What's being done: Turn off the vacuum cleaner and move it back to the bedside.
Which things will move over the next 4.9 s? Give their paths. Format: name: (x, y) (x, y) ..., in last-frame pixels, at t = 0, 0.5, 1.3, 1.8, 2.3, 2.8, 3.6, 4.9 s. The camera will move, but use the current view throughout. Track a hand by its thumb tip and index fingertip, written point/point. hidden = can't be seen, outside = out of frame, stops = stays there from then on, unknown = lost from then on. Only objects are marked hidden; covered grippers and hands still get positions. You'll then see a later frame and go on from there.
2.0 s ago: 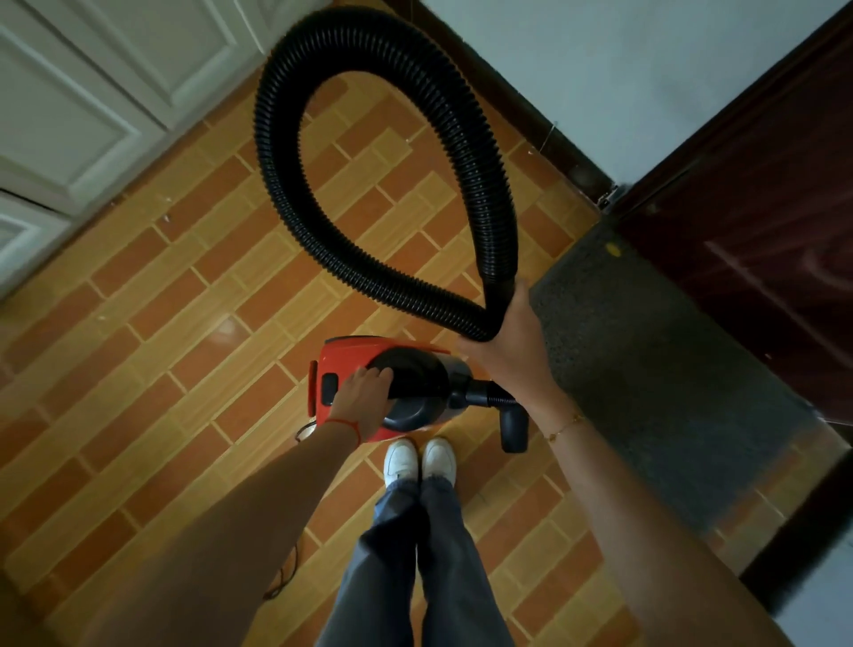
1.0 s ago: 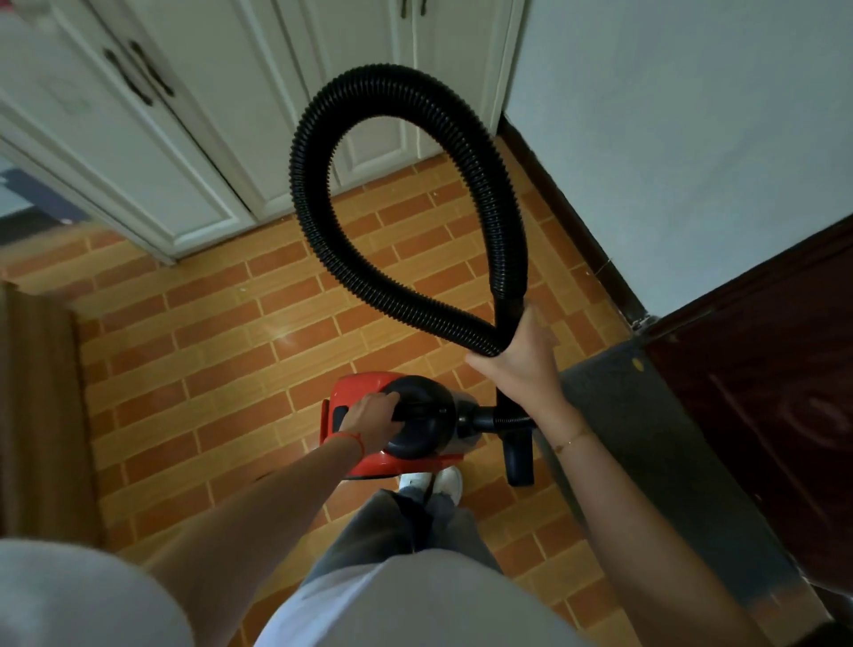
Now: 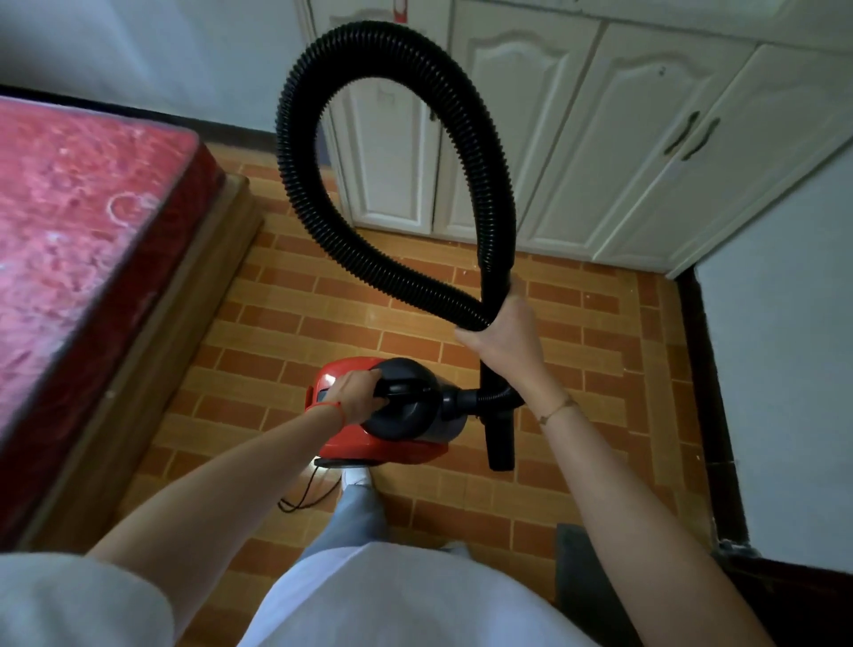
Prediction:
red and black vacuum cleaner with hose: (388, 408) (285, 356) (159, 302) (114, 308) (92, 338) (131, 369) (162, 392) (166, 394)
left hand: (382, 400)/(378, 385) (270, 340)/(268, 329) (138, 287)/(129, 287) (90, 294)/(82, 296) (65, 323)/(61, 326) (108, 358)/(107, 359) (146, 381)/(140, 382) (67, 368)/(43, 371)
right hand: (453, 327)/(483, 287) (299, 244)/(316, 200) (93, 156)/(80, 118) (14, 167)/outside outside (59, 290)/(45, 268) (101, 330)/(93, 310) (81, 318)/(59, 293)

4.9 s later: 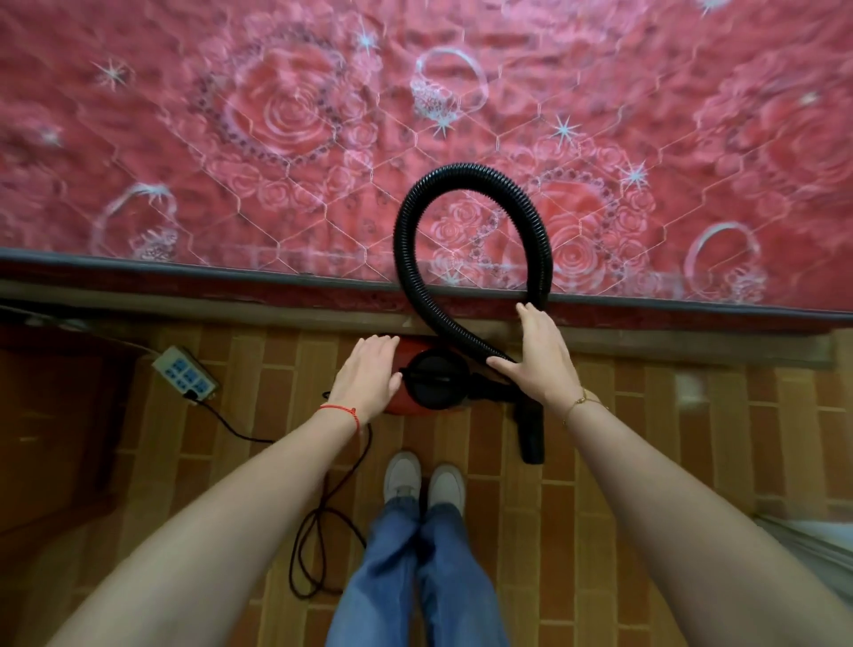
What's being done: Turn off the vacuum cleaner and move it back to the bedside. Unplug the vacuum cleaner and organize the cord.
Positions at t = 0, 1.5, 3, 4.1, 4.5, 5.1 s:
black power cord with plug: (320, 527) (320, 527) (320, 527) (299, 420) (289, 418) (289, 412)
left hand: (401, 365)/(394, 327) outside outside (185, 398)/(166, 374) stops
right hand: (487, 355)/(524, 299) outside outside (170, 392)/(185, 385) stops

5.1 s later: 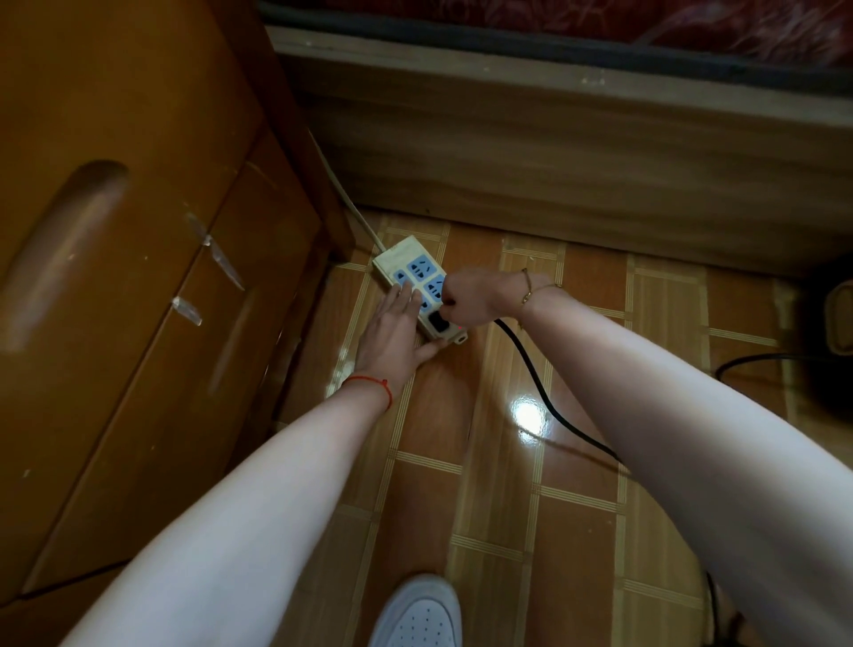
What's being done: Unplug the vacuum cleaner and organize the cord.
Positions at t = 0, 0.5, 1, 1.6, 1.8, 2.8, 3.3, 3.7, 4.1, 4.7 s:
black power cord with plug: (560, 418) (577, 423) (761, 406) (607, 432) (606, 428) outside outside outside (651, 515) (650, 365)
left hand: (445, 334)/(414, 283) (446, 333)/(417, 283) (449, 336)/(419, 283) (437, 328)/(405, 277) (442, 327)/(407, 279) (788, 630)/(795, 618) unknown
right hand: (440, 306)/(459, 313) (440, 302)/(455, 311) (430, 298)/(439, 293) (439, 275)/(461, 280) (458, 291)/(485, 300) outside outside outside outside (770, 322)/(777, 318)

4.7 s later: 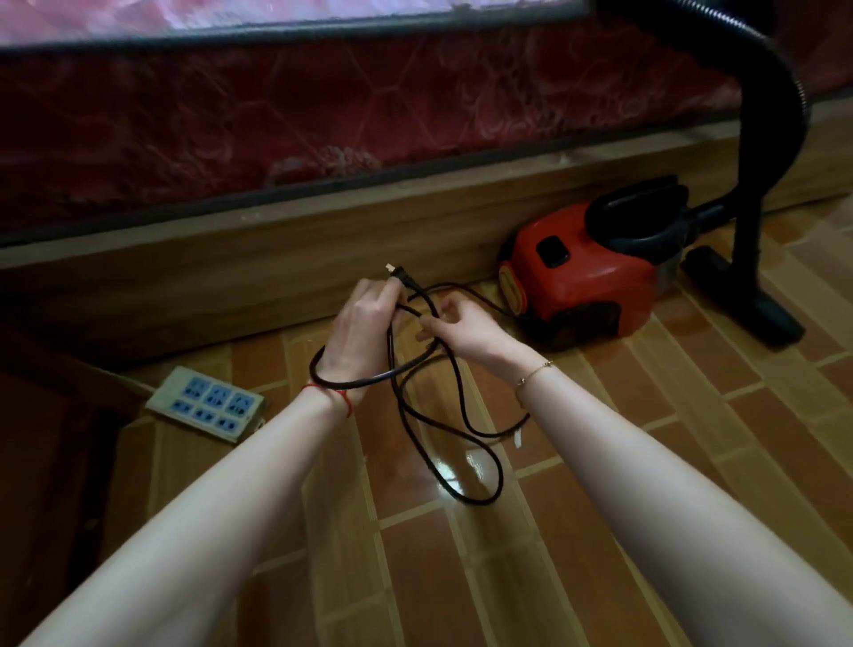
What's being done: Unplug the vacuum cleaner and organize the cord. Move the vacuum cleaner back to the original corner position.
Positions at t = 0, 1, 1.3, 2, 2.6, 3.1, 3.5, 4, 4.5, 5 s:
black power cord with plug: (420, 374) (404, 344) (409, 338) (406, 286) outside outside (654, 39) (597, 140) (574, 189) (576, 191)
left hand: (398, 308)/(400, 303) (374, 372)/(380, 321) (437, 360)/(392, 348) (427, 243)/(445, 245) outside outside (686, 14)/(638, 28) (665, 146)/(630, 126) (651, 186)/(628, 181) (657, 183)/(636, 194)
right hand: (420, 315)/(432, 310) (408, 283)/(413, 278) (412, 281)/(422, 276) (458, 226)/(463, 228) outside outside outside (767, 80)/(799, 5) (735, 88)/(756, 70) (729, 94)/(738, 84)

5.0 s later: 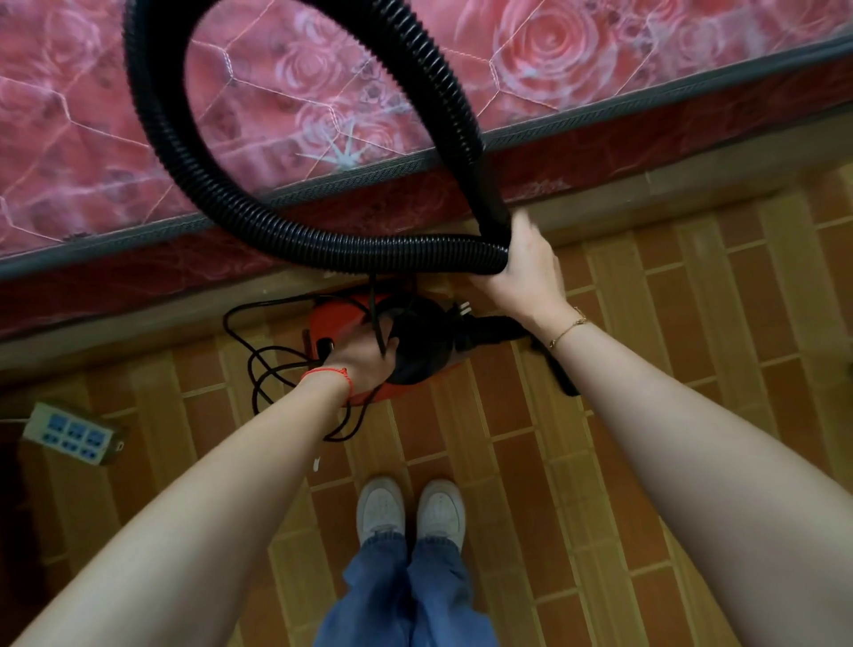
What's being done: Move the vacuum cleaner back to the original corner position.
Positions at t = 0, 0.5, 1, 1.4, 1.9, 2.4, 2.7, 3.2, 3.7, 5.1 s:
red and black vacuum cleaner with hose: (393, 341) (376, 416) outside hidden hidden hidden hidden hidden hidden outside
black power cord with plug: (296, 358) (209, 477) hidden hidden hidden hidden hidden hidden hidden outside
left hand: (396, 335)/(395, 321) (365, 417)/(357, 434) unknown
right hand: (470, 264)/(501, 234) (500, 315)/(540, 273) unknown

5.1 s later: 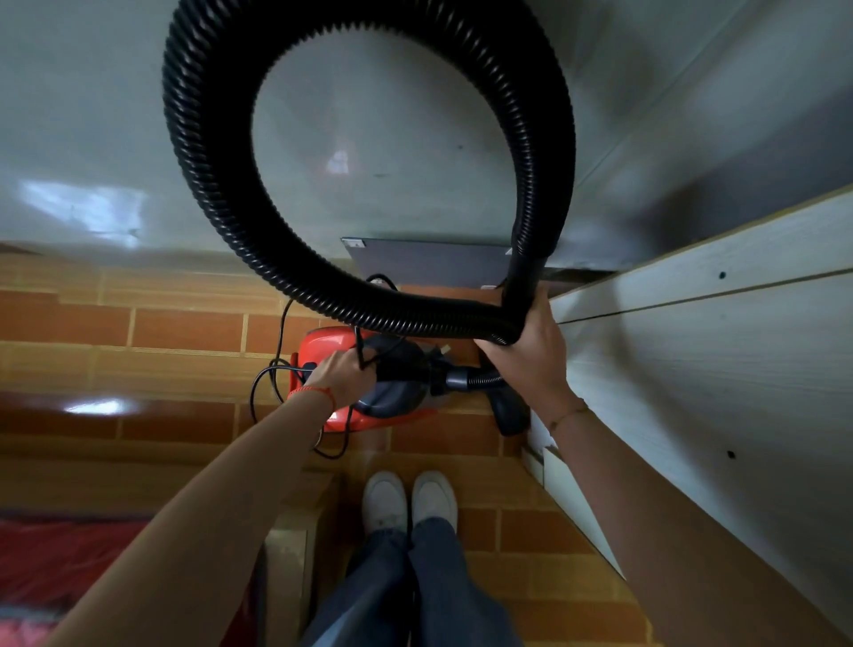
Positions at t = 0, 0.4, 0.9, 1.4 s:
red and black vacuum cleaner with hose: (373, 378) (376, 378) (366, 380) (341, 410)
black power cord with plug: (304, 370) (310, 368) (259, 373) (259, 373)
left hand: (367, 362)/(375, 369) (370, 367)/(370, 379) (366, 403)/(342, 346) (307, 442)/(273, 361)
right hand: (472, 329)/(506, 298) (456, 339)/(495, 298) (451, 385)/(511, 305) (451, 431)/(507, 327)

